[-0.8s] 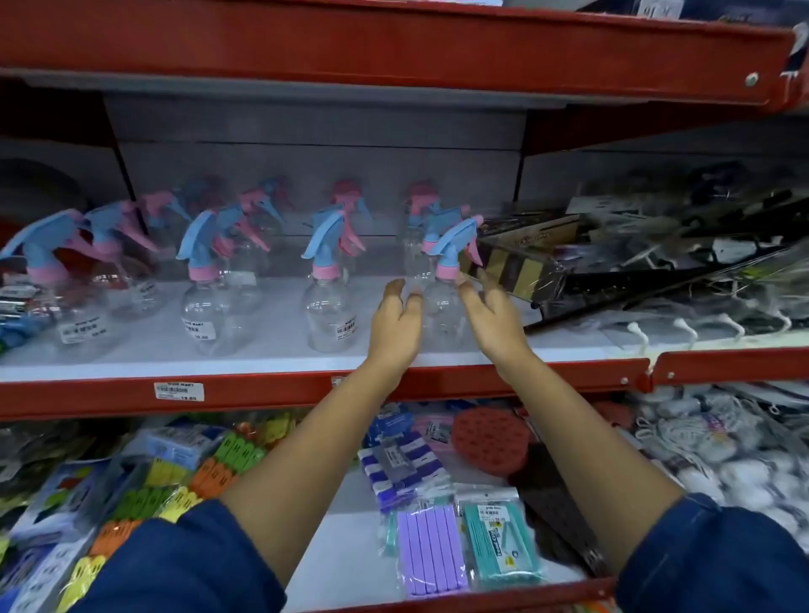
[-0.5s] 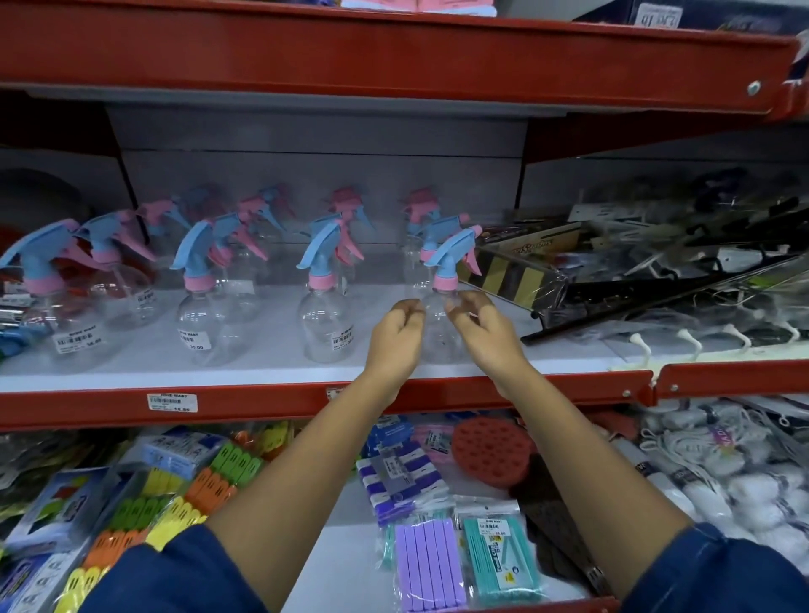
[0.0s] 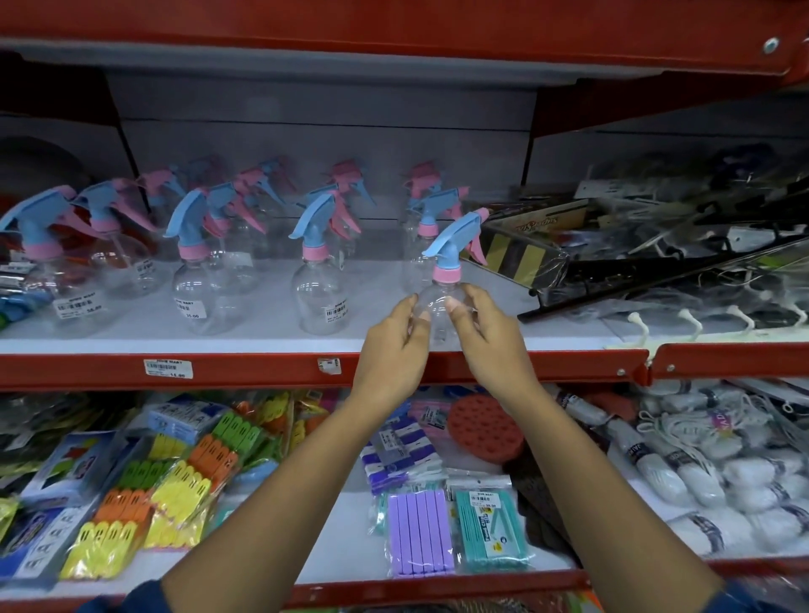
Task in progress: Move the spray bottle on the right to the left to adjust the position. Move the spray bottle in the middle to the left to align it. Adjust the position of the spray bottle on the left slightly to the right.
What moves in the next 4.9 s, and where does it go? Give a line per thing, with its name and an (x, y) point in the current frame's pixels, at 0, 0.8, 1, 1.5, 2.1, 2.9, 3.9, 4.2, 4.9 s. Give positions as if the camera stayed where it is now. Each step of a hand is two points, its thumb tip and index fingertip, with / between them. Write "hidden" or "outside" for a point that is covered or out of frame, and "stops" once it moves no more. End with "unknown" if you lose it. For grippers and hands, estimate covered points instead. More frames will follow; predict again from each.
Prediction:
clear spray bottle with blue and pink head: (317, 265) (312, 266) (311, 267) (295, 283) stops
clear spray bottle with blue and pink head: (197, 265) (197, 265) (197, 265) (197, 265) (197, 265) (169, 275) (163, 283) stops
clear spray bottle with blue and pink head: (51, 265) (51, 265) (51, 265) (51, 265) (51, 265) (51, 265) (51, 265) (49, 263) (2, 281)
left hand: (429, 309)/(428, 290) (284, 274)/(283, 255) (294, 280)/(297, 269) (278, 299)/(276, 282) (145, 282)/(151, 274) (151, 292)/(159, 275) outside (0, 283)/(7, 268) outside
right hand: (449, 299)/(454, 282) (325, 277)/(332, 258) (321, 278)/(325, 262) (300, 295)/(313, 278) (213, 301)/(217, 290) (155, 296)/(190, 269) (36, 282)/(56, 262) (69, 268)/(89, 250) (10, 284)/(31, 296)

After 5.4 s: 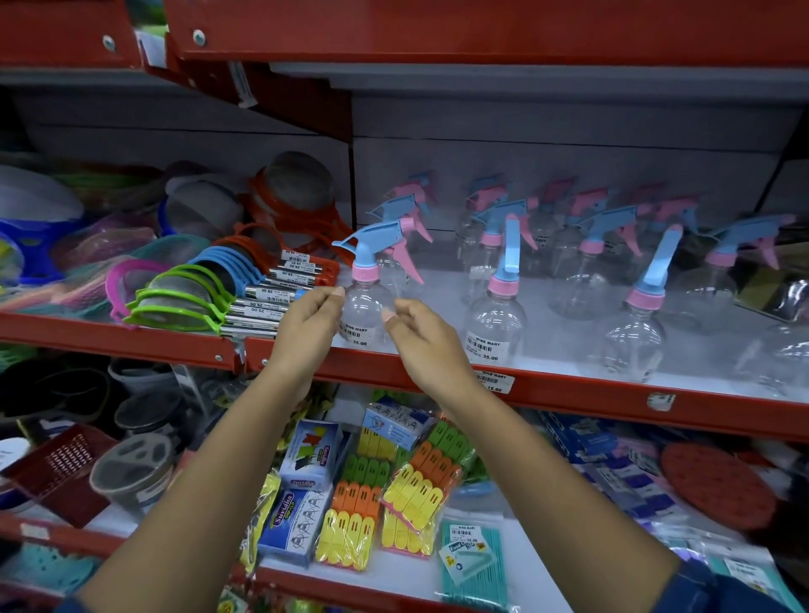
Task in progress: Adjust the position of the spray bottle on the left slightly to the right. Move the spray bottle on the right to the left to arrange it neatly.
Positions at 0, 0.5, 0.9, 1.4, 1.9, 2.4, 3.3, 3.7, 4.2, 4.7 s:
clear spray bottle with blue and pink head: (784, 348) (784, 348) (784, 348) (784, 348) (784, 348) (784, 348) (784, 348) (784, 348) (799, 327) (798, 327)
left hand: (343, 286)/(358, 298) (425, 341)/(415, 321) (511, 334)/(495, 317) (471, 284)/(494, 312) (476, 318)/(459, 306) (652, 360)/(630, 339) (657, 332)/(615, 318) outside/(805, 366) outside outside/(793, 339)
right hand: (386, 307)/(391, 294) (528, 309)/(524, 301) (528, 295)/(506, 301) (539, 331)/(528, 306) (596, 350)/(581, 331) (674, 323)/(654, 311) (716, 359)/(698, 340) outside outside outside

